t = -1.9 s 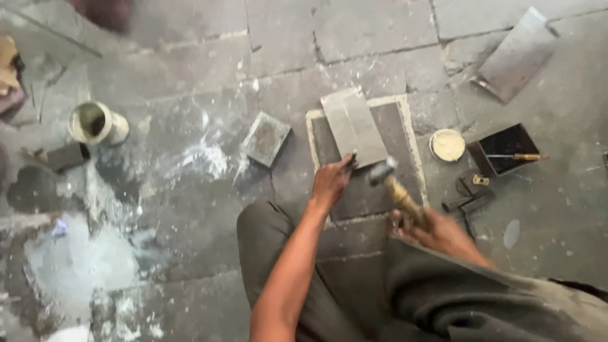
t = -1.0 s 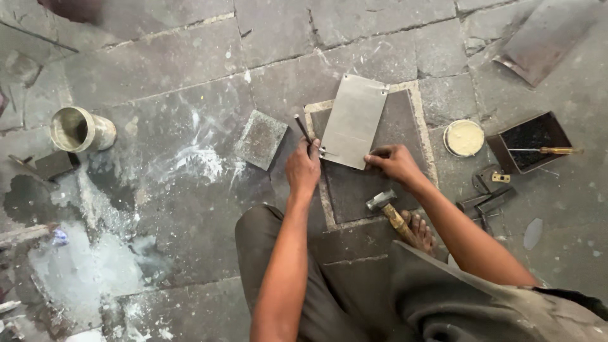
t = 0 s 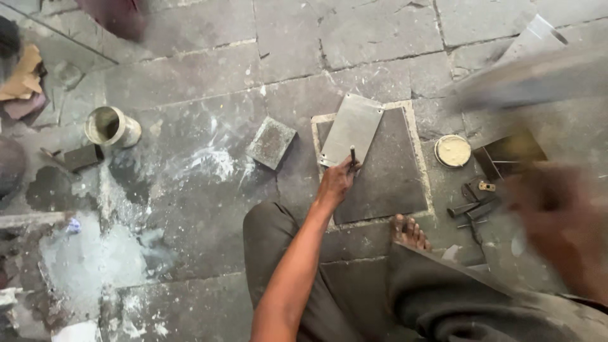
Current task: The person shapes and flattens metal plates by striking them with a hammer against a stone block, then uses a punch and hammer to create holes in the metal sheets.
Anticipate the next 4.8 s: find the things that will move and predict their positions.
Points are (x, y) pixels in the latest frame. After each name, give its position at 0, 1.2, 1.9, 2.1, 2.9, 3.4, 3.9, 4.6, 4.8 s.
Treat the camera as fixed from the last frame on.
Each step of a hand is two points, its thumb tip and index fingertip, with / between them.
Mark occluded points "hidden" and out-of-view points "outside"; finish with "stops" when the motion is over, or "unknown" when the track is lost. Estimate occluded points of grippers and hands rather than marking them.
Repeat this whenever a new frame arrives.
wooden-handled hammer: (518, 143) (410, 213) (422, 202) (424, 195) (478, 164) (478, 164) (449, 180) (431, 151) (435, 112)
shiny metal plate with corner holes: (351, 131) (351, 131) (353, 112) (378, 108) (380, 129) (376, 136) stops
long thin metal punch: (353, 158) (349, 158) (376, 238) stops
short thick dark punch: hidden hidden hidden hidden hidden (430, 200) (378, 173) (342, 155) (340, 161)
left hand: (357, 166)/(357, 160) (351, 160)/(353, 155) (338, 142)/(332, 138) (347, 142)/(352, 131) (378, 174)/(376, 166) (422, 205)/(422, 188) (381, 173)/(380, 163) (351, 156)/(348, 154) (345, 160)/(340, 157)
right hand: (483, 208)/(488, 189) (418, 231)/(428, 223) (405, 244)/(415, 241) (405, 244)/(417, 241) (429, 243)/(434, 240) (442, 205)/(451, 188) (441, 246)/(448, 245) (423, 216)/(439, 219) (432, 190)/(445, 189)

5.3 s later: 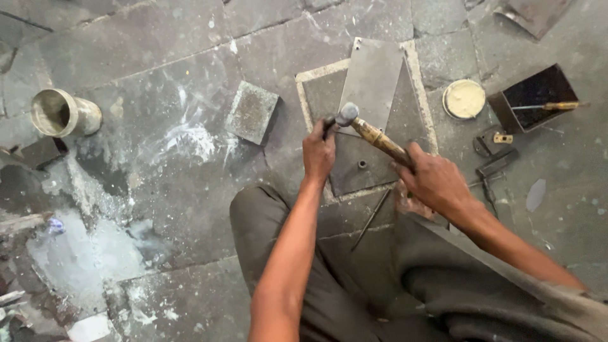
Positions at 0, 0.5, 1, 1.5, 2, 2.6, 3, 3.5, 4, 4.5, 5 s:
wooden-handled hammer: (377, 139) (370, 151) (456, 157) (431, 143) (442, 142) (494, 132) outside (495, 106) (436, 135) (469, 122) (412, 116)
shiny metal plate with corner holes: (371, 85) (371, 85) (371, 85) (371, 85) (371, 85) (371, 139) (367, 152) stops
short thick dark punch: (329, 124) (289, 126) (350, 126) (361, 130) (360, 122) (362, 166) (387, 110) (389, 116) (337, 114) (340, 110) (332, 110)
left hand: (334, 127)/(330, 121) (297, 120)/(296, 120) (358, 125)/(355, 120) (366, 130)/(361, 125) (366, 129)/(359, 124) (365, 163)/(359, 149) (393, 110)/(386, 106) (391, 118)/(391, 107) (345, 111)/(338, 108) (351, 110)/(344, 106) (341, 109)/(334, 106)
right hand: (398, 164)/(414, 160) (391, 165)/(400, 157) (435, 176)/(447, 169) (429, 176)/(443, 173) (431, 182)/(444, 180) (453, 173)/(467, 174) (532, 146)/(536, 150) (457, 158)/(467, 156) (436, 176)/(446, 165) (454, 167)/(462, 173) (412, 159)/(431, 159)

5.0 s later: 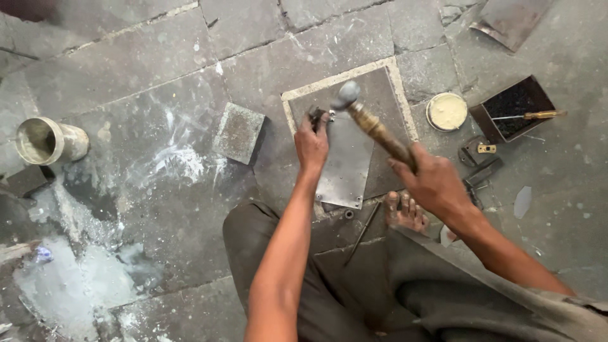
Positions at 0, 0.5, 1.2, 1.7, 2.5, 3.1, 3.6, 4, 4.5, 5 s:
wooden-handled hammer: (376, 130) (365, 122) (361, 120) (407, 162) (419, 146) (391, 114) (428, 89) (374, 97) (396, 180) (362, 176)
shiny metal plate with corner holes: (347, 160) (347, 160) (347, 160) (348, 146) (332, 142) (331, 141) (348, 143) (349, 124) stops
short thick dark punch: (315, 117) (316, 139) (319, 139) (340, 166) (374, 208) stops
left hand: (324, 116)/(317, 112) (325, 135)/(321, 136) (329, 137)/(324, 139) (349, 154)/(323, 143) (357, 152)/(345, 120) (345, 148)/(325, 112) (363, 148)/(328, 118) (360, 138)/(323, 112) (328, 139)/(299, 111) (328, 139)/(293, 106)
right hand: (395, 162)/(413, 161) (381, 147)/(397, 146) (378, 141)/(394, 138) (413, 196)/(424, 190) (421, 180)/(431, 182) (403, 148)/(415, 145) (424, 126)/(439, 127) (387, 130)/(403, 131) (417, 204)/(426, 195) (386, 194)/(399, 187)

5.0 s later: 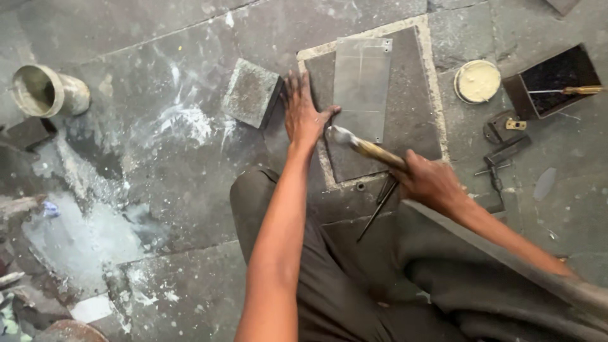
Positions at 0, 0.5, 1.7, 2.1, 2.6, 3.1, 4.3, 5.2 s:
wooden-handled hammer: (372, 151) (372, 139) (424, 160) (447, 151) (447, 151) (447, 151) (425, 135) (415, 132)
shiny metal plate with corner holes: (360, 91) (360, 92) (353, 88) (364, 72) outside outside stops
rust-spotted metal plate: (562, 5) (562, 5) (562, 5) (562, 5) (562, 5) outside (333, 136) (329, 146)
left hand: (337, 110)/(302, 71) (336, 109)/(303, 71) (332, 109)/(308, 86) (334, 108)/(318, 104) (330, 50)/(328, 54) (313, 113)/(307, 109) (369, 133)/(331, 94) (370, 133)/(333, 92)
right hand: (395, 171)/(410, 164) (395, 163)/(411, 159) (427, 195)/(441, 197) (376, 132)/(382, 120) (523, 15)/(536, 2) outside (432, 178)/(441, 148) (420, 172)/(422, 143)

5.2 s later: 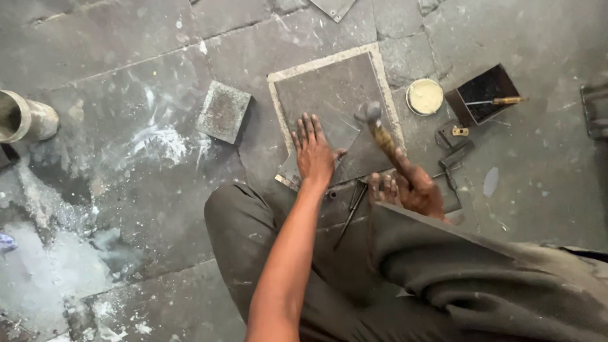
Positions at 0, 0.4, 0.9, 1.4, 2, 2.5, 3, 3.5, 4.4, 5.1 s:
wooden-handled hammer: (385, 142) (366, 130) (350, 115) (386, 144) (402, 153) (417, 142) (360, 132) (353, 111) (378, 149) (391, 161)
rust-spotted metal plate: (318, 150) (318, 149) (317, 145) (317, 152) (293, 129) (301, 141) (300, 143) (301, 143) (300, 142) (310, 141)
left hand: (345, 149)/(311, 114) (346, 147)/(311, 112) (345, 147)/(310, 113) (344, 146)/(308, 111) (293, 146)/(297, 147) (331, 145)/(301, 109) (332, 146)/(303, 109) (332, 148)/(303, 111) (333, 147)/(305, 110) (319, 147)/(289, 122)
right hand: (393, 176)/(392, 151) (382, 157)/(379, 129) (369, 140)/(363, 114) (405, 181)/(402, 155) (407, 187)/(408, 160) (410, 177)/(415, 154) (381, 160)/(375, 133) (371, 145)/(367, 119) (396, 182)/(393, 155) (406, 187)/(408, 164)

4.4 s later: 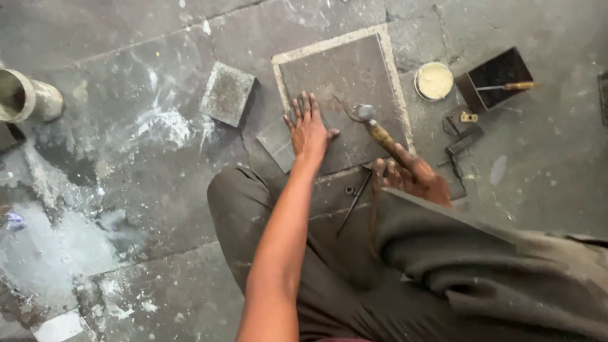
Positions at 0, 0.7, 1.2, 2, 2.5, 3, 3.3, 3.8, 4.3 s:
wooden-handled hammer: (383, 138) (396, 150) (414, 123) (414, 123) (414, 123) (416, 147) (415, 149) (505, 96) (535, 110)
rust-spotted metal plate: (304, 129) (315, 128) (341, 72) (332, 75) stops
long thin metal punch: (353, 205) (353, 205) (353, 205) (353, 205) (351, 188) (329, 98) (335, 99) (341, 104) (340, 107)
small metal ring die: (350, 191) (350, 191) (350, 191) (343, 157) hidden hidden hidden hidden hidden
left hand: (338, 135)/(309, 97) (323, 135)/(293, 110) (326, 103)/(323, 106) (344, 167)/(336, 161) (335, 208)/(331, 205) (345, 108)/(342, 102) (345, 109)/(345, 106) (341, 113)/(343, 107) (343, 114)/(342, 110)
right hand: (400, 170)/(398, 143) (411, 176)/(413, 153) (391, 120)/(389, 109) (371, 93)/(373, 85) (370, 100)/(371, 92) (415, 157)/(432, 139) (418, 177)/(427, 168) (446, 117)/(452, 111) (475, 114)/(488, 99)

